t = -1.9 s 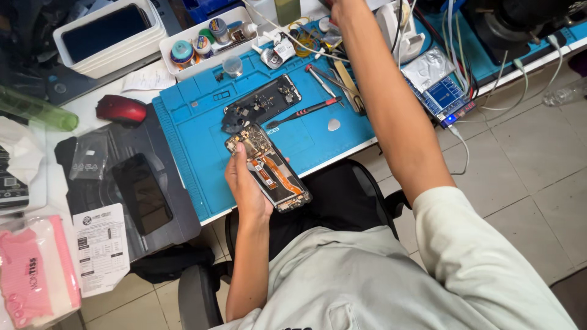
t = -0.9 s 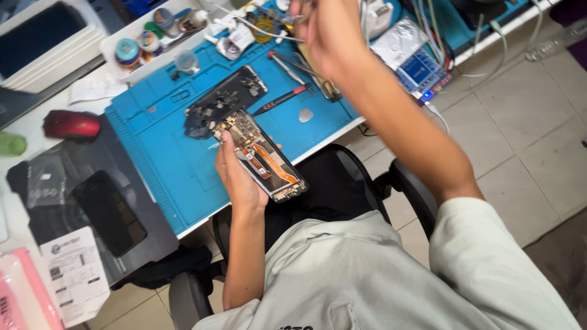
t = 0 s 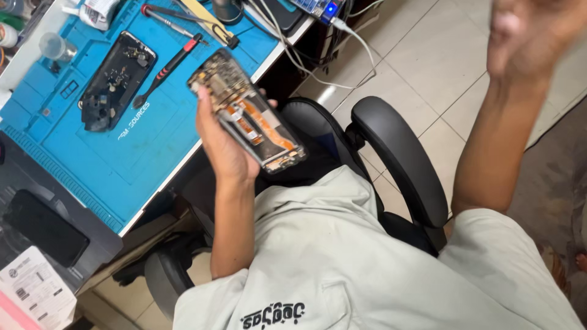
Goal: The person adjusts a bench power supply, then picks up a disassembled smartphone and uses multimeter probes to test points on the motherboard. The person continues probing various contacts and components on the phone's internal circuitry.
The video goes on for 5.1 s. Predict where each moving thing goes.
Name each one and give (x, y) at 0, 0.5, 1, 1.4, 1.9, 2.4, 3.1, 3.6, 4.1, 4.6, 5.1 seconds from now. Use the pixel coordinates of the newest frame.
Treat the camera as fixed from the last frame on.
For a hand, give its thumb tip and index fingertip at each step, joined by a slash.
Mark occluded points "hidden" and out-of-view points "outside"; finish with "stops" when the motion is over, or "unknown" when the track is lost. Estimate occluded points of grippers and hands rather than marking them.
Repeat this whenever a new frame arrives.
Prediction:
disassembled smartphone with orange flex cables: (247, 111) (291, 99) (287, 94) (279, 91) (280, 95) (295, 91) (387, 88) (441, 89) (359, 126) (239, 120) (199, 118)
red and black test leads with clips: hidden hidden hidden hidden (381, 44) (462, 40) outside (569, 45) (413, 81) (324, 89) (288, 112)
left hand: (197, 90)/(231, 77) (253, 68)/(293, 64) (253, 66)/(281, 63) (248, 65)/(277, 60) (251, 69)/(275, 62) (273, 66)/(298, 63) (389, 63)/(420, 53) (438, 79)/(482, 54) (320, 84)/(394, 99) (186, 79)/(257, 71) (164, 93)/(220, 84)
right hand: outside (330, 47)/(330, 24) (322, 37)/(326, 17) (333, 22)/(336, 9) (365, 45)/(365, 37) (468, 17)/(460, 23) outside/(574, 29) outside/(571, 41) (407, 84)/(393, 90) (298, 145)/(272, 125) (270, 142)/(263, 135)

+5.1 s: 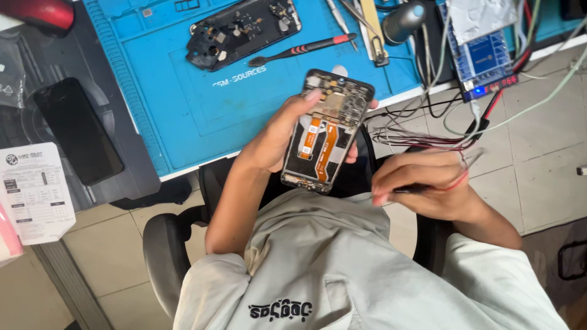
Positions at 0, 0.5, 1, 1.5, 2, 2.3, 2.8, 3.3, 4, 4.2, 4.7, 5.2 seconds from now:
disassembled smartphone with orange flex cables: (327, 130) (315, 122) (311, 115) (313, 102) (324, 113) (329, 134) (333, 141) (333, 132) (330, 121) (329, 117) (312, 117) (311, 117)
red and black test leads with clips: (427, 187) (395, 165) (391, 154) (393, 145) (417, 137) (423, 138) (424, 148) (421, 134) (401, 115) (398, 112) (413, 114) (417, 110)
left hand: (318, 89)/(363, 106) (293, 81)/(352, 102) (287, 80)/(343, 84) (264, 82)/(328, 66) (272, 88)/(345, 76) (286, 90)/(355, 96) (313, 120)/(362, 125) (316, 125)/(361, 115) (297, 102)/(346, 74) (298, 98)/(345, 76) (275, 87)/(340, 74) (303, 112)/(342, 90)
right hand: (381, 196)/(382, 188) (368, 171)/(374, 160) (381, 147)/(376, 157) (388, 147)/(387, 141) (411, 131)/(417, 134) (425, 140)/(422, 135) (427, 152)/(421, 144) (425, 132)/(416, 129) (406, 112)/(396, 114) (402, 107)/(392, 108) (423, 108)/(409, 111) (424, 108)/(413, 112)

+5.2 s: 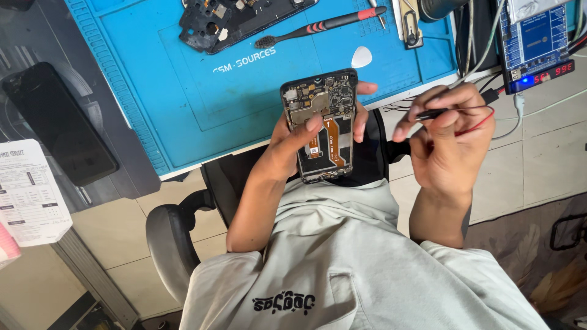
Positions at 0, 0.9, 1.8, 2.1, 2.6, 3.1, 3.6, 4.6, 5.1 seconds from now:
disassembled smartphone with orange flex cables: (322, 126) (328, 113) (340, 109) (339, 108) (337, 105) (333, 104) (329, 123) (341, 104) (347, 103)
red and black test leads with clips: (440, 115) (394, 113) (405, 103) (401, 110) (400, 116) (401, 119) (408, 106) (413, 93) (411, 96)
left hand: (315, 125)/(358, 90) (343, 119)/(334, 60) (345, 125)/(346, 69) (347, 122)/(343, 69) (354, 107)/(349, 76) (347, 100)/(349, 84) (345, 99)/(336, 84) (359, 105)/(340, 63) (360, 104)/(344, 70)
right hand: (449, 114)/(434, 114) (382, 111)/(385, 104) (399, 95)/(393, 92) (393, 105)/(389, 101) (385, 112)/(382, 109) (387, 118)/(382, 112) (401, 108)/(398, 99) (370, 90)/(397, 73) (371, 89)/(395, 72)

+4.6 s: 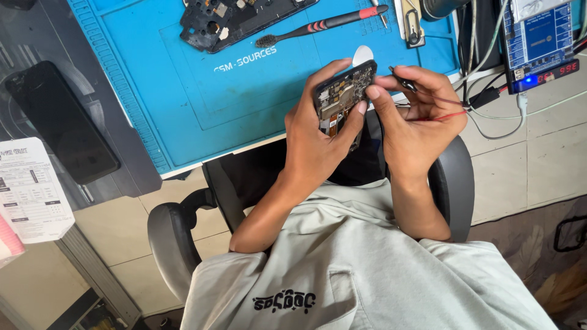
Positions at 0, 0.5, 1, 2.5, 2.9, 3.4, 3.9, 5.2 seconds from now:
disassembled smartphone with orange flex cables: (344, 103) (350, 102) (351, 100) (333, 117) (333, 116) (337, 117) (338, 123) (338, 127)
red and black test leads with clips: (417, 91) (416, 94) (409, 94) (419, 84) (421, 92) (421, 87) (429, 81) (416, 106)
left hand: (363, 104)/(343, 61) (364, 103)/(348, 68) (361, 102)/(351, 71) (358, 104)/(338, 67) (360, 103)/(338, 65) (367, 114)/(345, 73) (363, 118)/(368, 90) (360, 117)/(365, 83)
right hand: (373, 88)/(401, 71) (374, 87)/(399, 70) (370, 89)/(389, 73) (379, 85)/(405, 62) (376, 98)/(411, 68) (373, 91)/(407, 63) (390, 86)/(418, 65) (398, 104)/(398, 98)

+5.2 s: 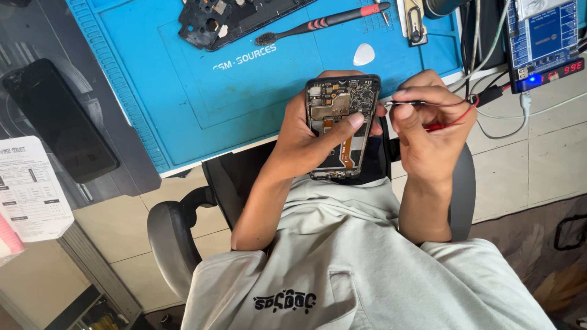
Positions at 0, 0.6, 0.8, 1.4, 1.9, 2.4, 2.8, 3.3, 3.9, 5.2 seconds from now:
disassembled smartphone with orange flex cables: (338, 126) (339, 125) (337, 123) (340, 123) (336, 124) (335, 115) (340, 112) (350, 80) (346, 50) (344, 52)
red and black test leads with clips: (417, 106) (415, 99) (413, 99) (410, 99) (416, 94) (420, 97) (420, 102) (411, 89) (408, 68) (405, 70)
left hand: (361, 117)/(366, 82) (358, 105)/(370, 85) (355, 104)/(366, 90) (354, 102)/(364, 89) (348, 98)/(359, 74) (343, 110)/(323, 52) (353, 105)/(309, 54) (356, 84)/(320, 27) (349, 46)/outside (319, 35)/outside
right hand: (399, 104)/(399, 98) (407, 100)/(408, 88) (400, 96)/(404, 89) (398, 96)/(404, 90) (408, 92)/(408, 78) (416, 85)/(407, 79) (402, 86)/(389, 83) (371, 76)/(377, 83) (368, 46)/(374, 57) (357, 50)/(368, 57)

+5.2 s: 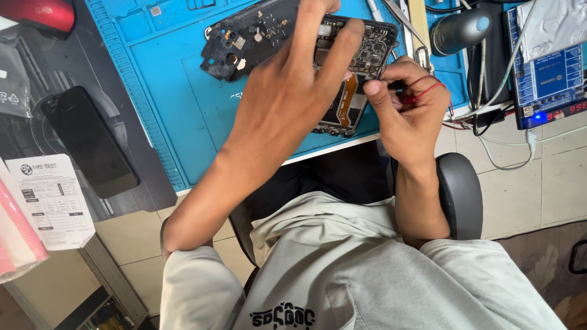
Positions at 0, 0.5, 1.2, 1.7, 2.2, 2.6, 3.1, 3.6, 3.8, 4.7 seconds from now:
disassembled smartphone with orange flex cables: (349, 77) (345, 78) (347, 77) (353, 80) (353, 83) (349, 85) (348, 81) (310, 158) (306, 164) (311, 166)
red and black test leads with clips: (408, 94) (405, 94) (406, 95) (429, 99) (440, 84) (451, 78) (455, 66) (434, 107) (422, 118) (385, 130)
left hand: (324, 62)/(342, 29) (332, 67)/(336, 25) (320, 61)/(331, 32) (320, 56)/(335, 30) (328, 69)/(348, 35) (343, 87)/(343, 54) (330, 73)/(338, 36) (331, 140)/(349, 103) (334, 154)/(350, 125) (341, 162)/(338, 144)
right hand: (361, 75)/(372, 81) (362, 82)/(374, 85) (365, 80)/(374, 73) (364, 68)/(400, 39) (369, 63)/(403, 41) (386, 60)/(411, 43) (395, 47)/(416, 36) (412, 96)/(421, 96) (394, 104)/(383, 112) (370, 132)/(369, 131)

